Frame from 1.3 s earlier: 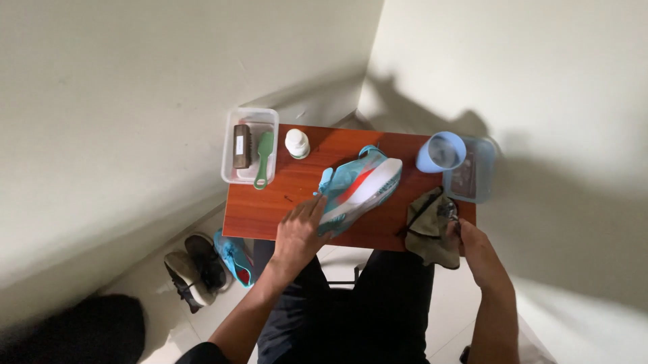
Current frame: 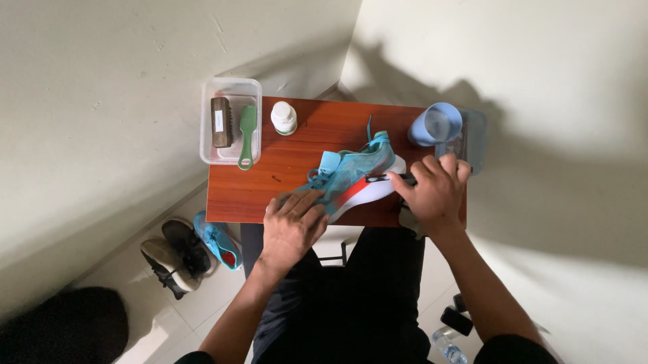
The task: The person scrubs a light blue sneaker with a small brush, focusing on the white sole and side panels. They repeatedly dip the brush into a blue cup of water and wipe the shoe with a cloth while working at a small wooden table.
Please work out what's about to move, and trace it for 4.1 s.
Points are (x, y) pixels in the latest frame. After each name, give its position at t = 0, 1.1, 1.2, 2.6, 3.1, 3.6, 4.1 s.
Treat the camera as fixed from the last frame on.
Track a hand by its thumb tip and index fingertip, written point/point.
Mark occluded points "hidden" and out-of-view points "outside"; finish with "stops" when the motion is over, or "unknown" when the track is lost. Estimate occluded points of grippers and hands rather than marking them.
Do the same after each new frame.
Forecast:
small black toothbrush: (413, 177) (414, 177) (423, 175) (403, 177) (423, 168) (435, 170) (410, 173)
left hand: (330, 212)/(326, 207) (334, 218)/(329, 194) (334, 218)/(328, 193) (330, 220)/(334, 201) stops
right hand: (389, 172)/(419, 182) (386, 176)/(415, 185) (390, 173)/(419, 186) (366, 175)/(394, 185) (385, 164)/(412, 176) (398, 165)/(426, 183) (372, 170)/(399, 183)

